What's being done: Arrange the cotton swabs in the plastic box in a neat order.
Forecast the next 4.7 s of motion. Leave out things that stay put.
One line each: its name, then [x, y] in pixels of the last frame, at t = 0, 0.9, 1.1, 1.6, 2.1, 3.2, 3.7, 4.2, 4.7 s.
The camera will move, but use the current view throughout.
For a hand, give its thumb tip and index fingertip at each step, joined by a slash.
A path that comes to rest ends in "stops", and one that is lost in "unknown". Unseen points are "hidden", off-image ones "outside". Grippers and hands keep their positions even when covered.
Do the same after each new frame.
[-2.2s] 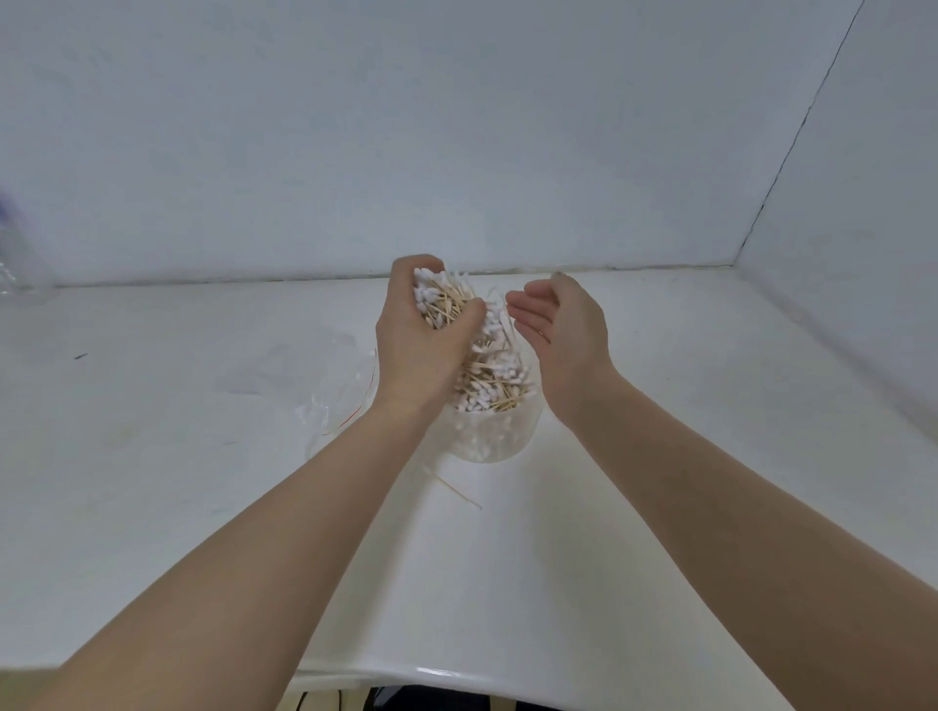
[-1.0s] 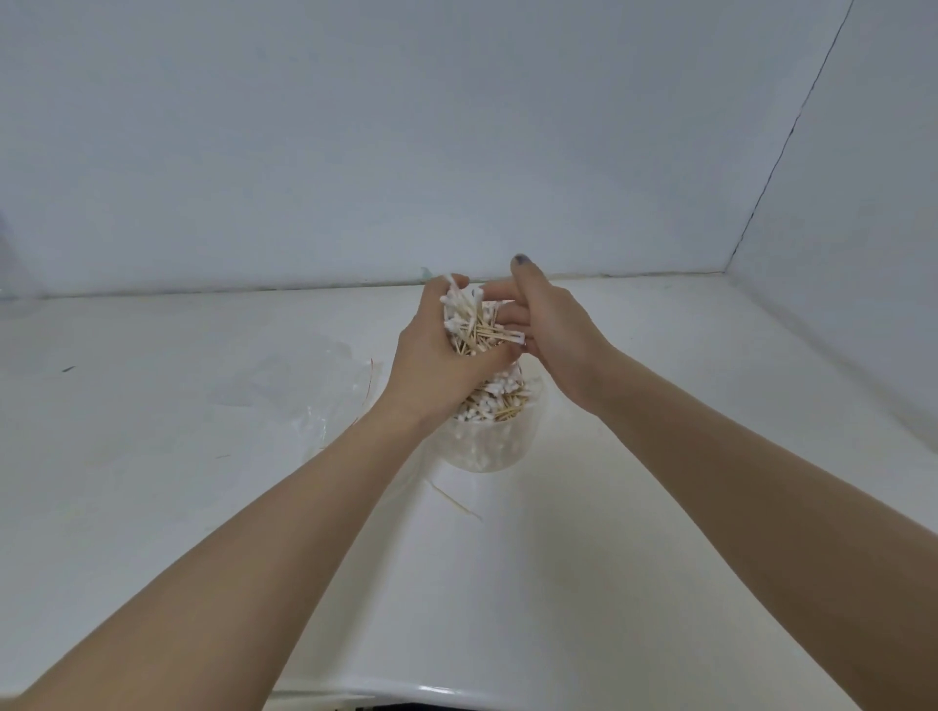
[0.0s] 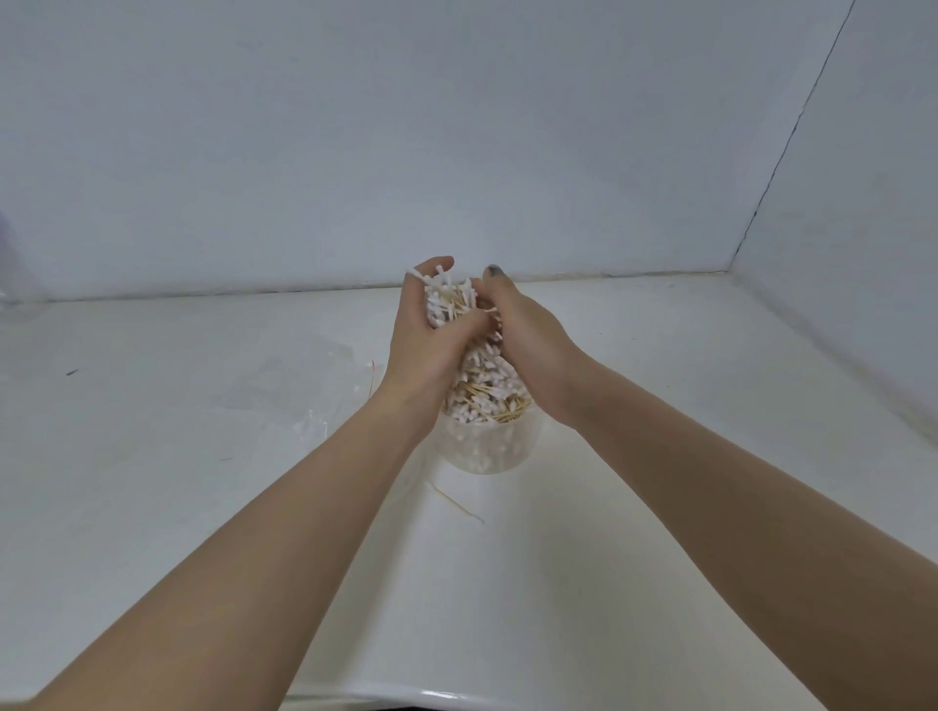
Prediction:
bunch of wooden cotton swabs: [456, 302] [457, 304] [444, 301] [425, 290] [424, 292] [424, 303] [419, 304] [408, 297] [405, 295]
left hand: [491, 325]/[461, 267] [477, 277]/[465, 301] [442, 265]/[436, 286] [419, 249]/[412, 266] [412, 255]/[407, 272] [406, 271]/[403, 290] [399, 268]/[399, 287] [386, 264]/[386, 282] [384, 262]/[381, 281]
right hand: [489, 276]/[443, 303] [509, 254]/[473, 278] [522, 260]/[488, 280] [506, 341]/[497, 322] [491, 377]/[494, 363] [517, 335]/[508, 346] [531, 297]/[517, 298] [511, 334]/[489, 324] [502, 352]/[483, 345]

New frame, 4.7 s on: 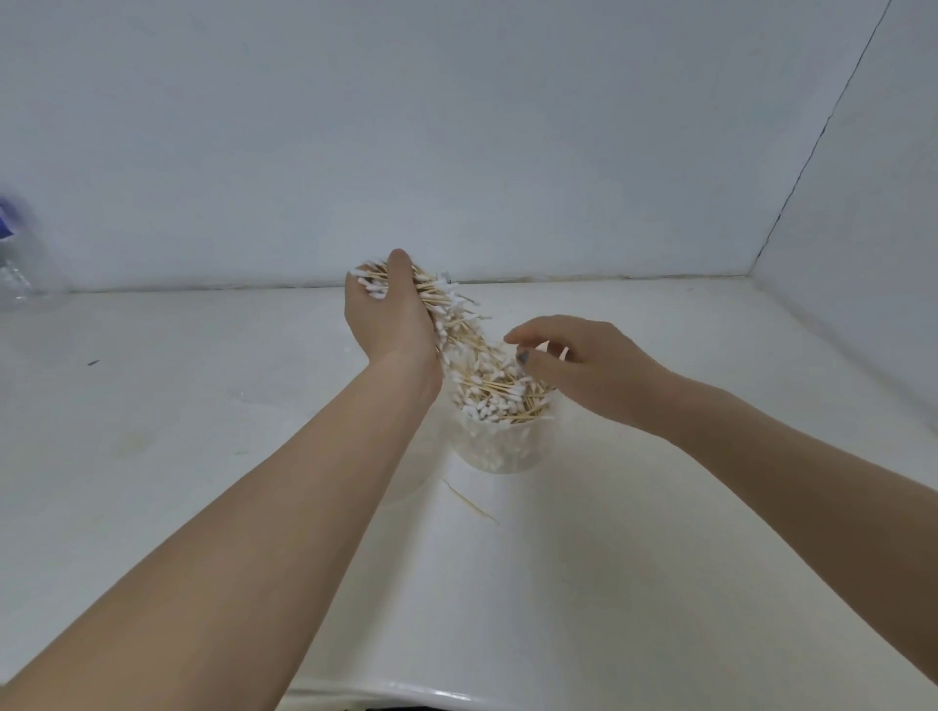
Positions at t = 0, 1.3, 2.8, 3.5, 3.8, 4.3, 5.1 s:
bunch of wooden cotton swabs: [425, 293] [424, 285] [431, 283] [440, 282] stops
left hand: [404, 260]/[402, 278] [400, 250]/[396, 269] [412, 249]/[407, 267] [421, 248]/[416, 269] stops
right hand: [522, 352]/[503, 345] [541, 343]/[509, 348] [538, 367]/[529, 357] [542, 371]/[517, 373] [548, 363]/[503, 334] [530, 358]/[519, 327] [522, 339]/[517, 354]

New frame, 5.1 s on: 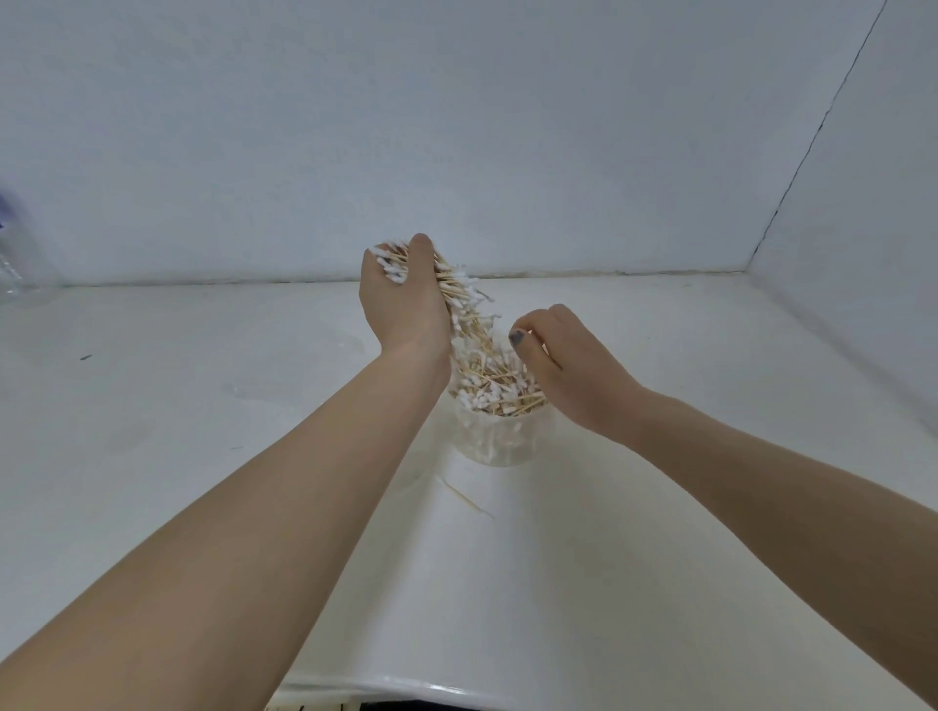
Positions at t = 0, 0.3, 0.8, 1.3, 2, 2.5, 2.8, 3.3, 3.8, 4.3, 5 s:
bunch of wooden cotton swabs: [441, 279] [441, 279] [446, 283] [445, 291] [479, 291] [518, 339] [517, 344] [501, 347] [503, 351] [512, 349] [519, 360]
left hand: [421, 243]/[418, 263] [420, 245]/[417, 265] [426, 250]/[421, 268] [424, 252]/[419, 273] [487, 257]/[476, 274] [532, 303]/[528, 326] [531, 283]/[533, 303] [438, 281]/[456, 286] [486, 313]/[479, 303] [491, 308]/[483, 292] [497, 267]/[496, 271]
right hand: [518, 334]/[513, 349] [523, 319]/[529, 358] [526, 399]/[507, 403] [556, 418]/[515, 426] [542, 385]/[520, 385] [532, 299]/[503, 291] [530, 276]/[500, 298] [552, 284]/[522, 309] [564, 278]/[530, 303] [572, 278]/[539, 299] [542, 346]/[512, 320]

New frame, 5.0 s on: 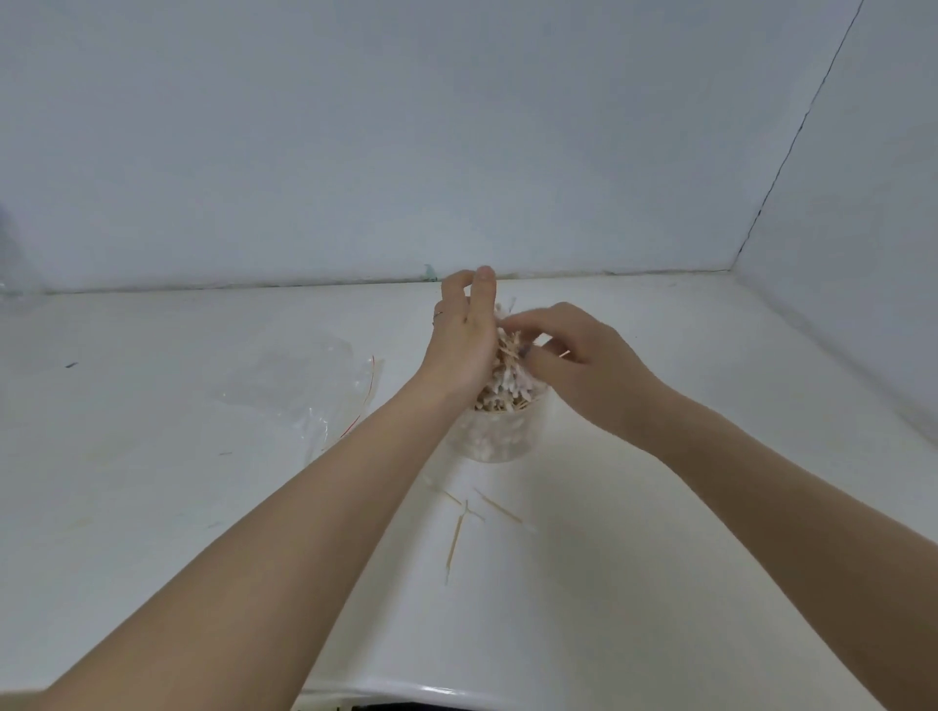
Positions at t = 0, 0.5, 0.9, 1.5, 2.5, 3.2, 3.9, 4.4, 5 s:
bunch of wooden cotton swabs: [507, 362] [494, 359] [485, 360] [491, 363] [490, 368] [482, 372] [485, 368] [491, 371] [494, 373]
left hand: [484, 270]/[483, 273] [456, 315]/[459, 294] [460, 315]/[469, 329] [440, 328]/[458, 332] [434, 309]/[436, 333] [420, 291]/[419, 323] [436, 300]/[452, 323] [445, 322]/[461, 344] [431, 310]/[462, 325]
right hand: [529, 347]/[499, 323] [510, 378]/[500, 330] [519, 376]/[501, 331] [534, 330]/[520, 312] [553, 289]/[545, 298] [525, 365]/[523, 363] [522, 388]/[498, 385] [503, 362]/[490, 344] [510, 358]/[519, 363]

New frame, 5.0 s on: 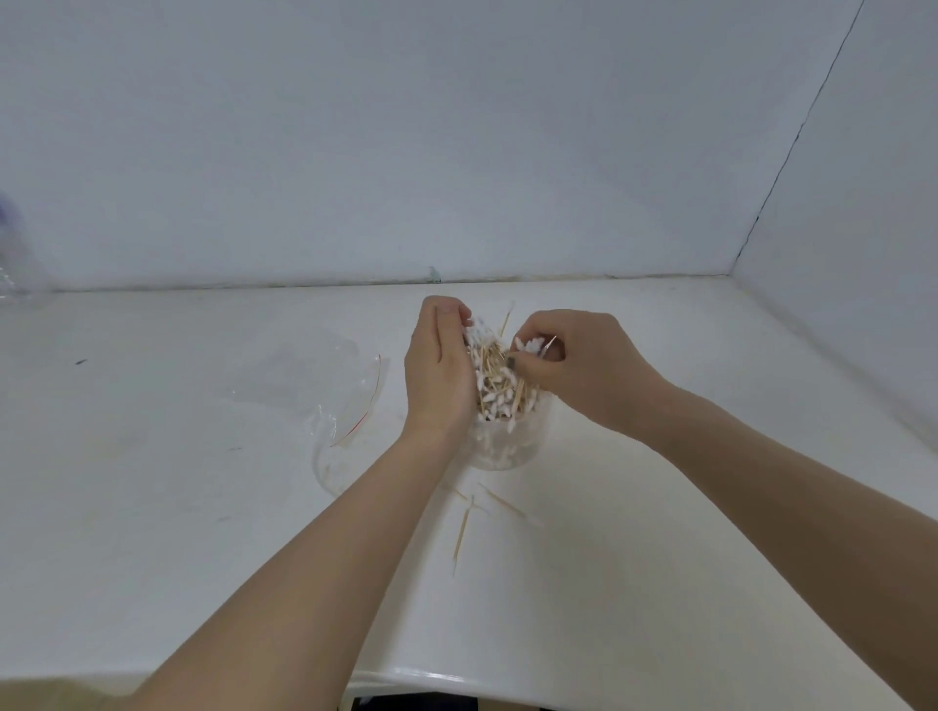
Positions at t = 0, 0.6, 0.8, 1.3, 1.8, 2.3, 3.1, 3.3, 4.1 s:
left hand: [439, 310]/[469, 324] [440, 324]/[475, 324] [454, 326]/[489, 329] [487, 357]/[491, 341] [474, 345]/[474, 346] [465, 350]/[481, 335] [477, 374]/[466, 372] [449, 350]/[447, 351] [461, 342]/[460, 375]
right hand: [516, 356]/[525, 361] [517, 342]/[525, 338] [504, 368]/[510, 361] [553, 330]/[541, 338] [545, 289]/[540, 289] [520, 342]/[512, 342] [530, 371]/[518, 371] [529, 377]/[514, 379] [520, 361]/[493, 356]

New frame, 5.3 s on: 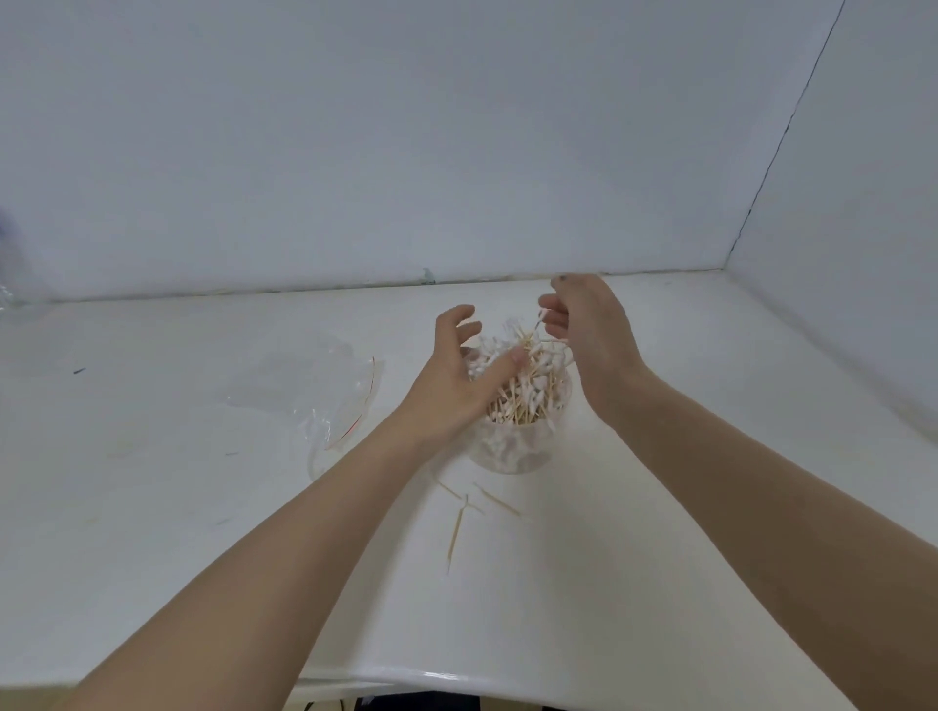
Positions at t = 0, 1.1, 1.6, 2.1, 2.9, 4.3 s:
bunch of wooden cotton swabs: [520, 377] [515, 378] [523, 350] [526, 378] [546, 376] [519, 378]
round clear plastic box: [514, 434] [515, 433] [526, 407] [526, 427] stops
left hand: [525, 348]/[478, 307] [497, 322]/[508, 330] [451, 295]/[494, 317] [472, 314]/[508, 350] [540, 417]/[513, 414] [510, 404]/[507, 401]
right hand: [554, 282]/[543, 287] [551, 319]/[515, 343] [580, 313]/[529, 330] [584, 337]/[530, 356] [565, 415]/[580, 389] [552, 373]/[532, 367]

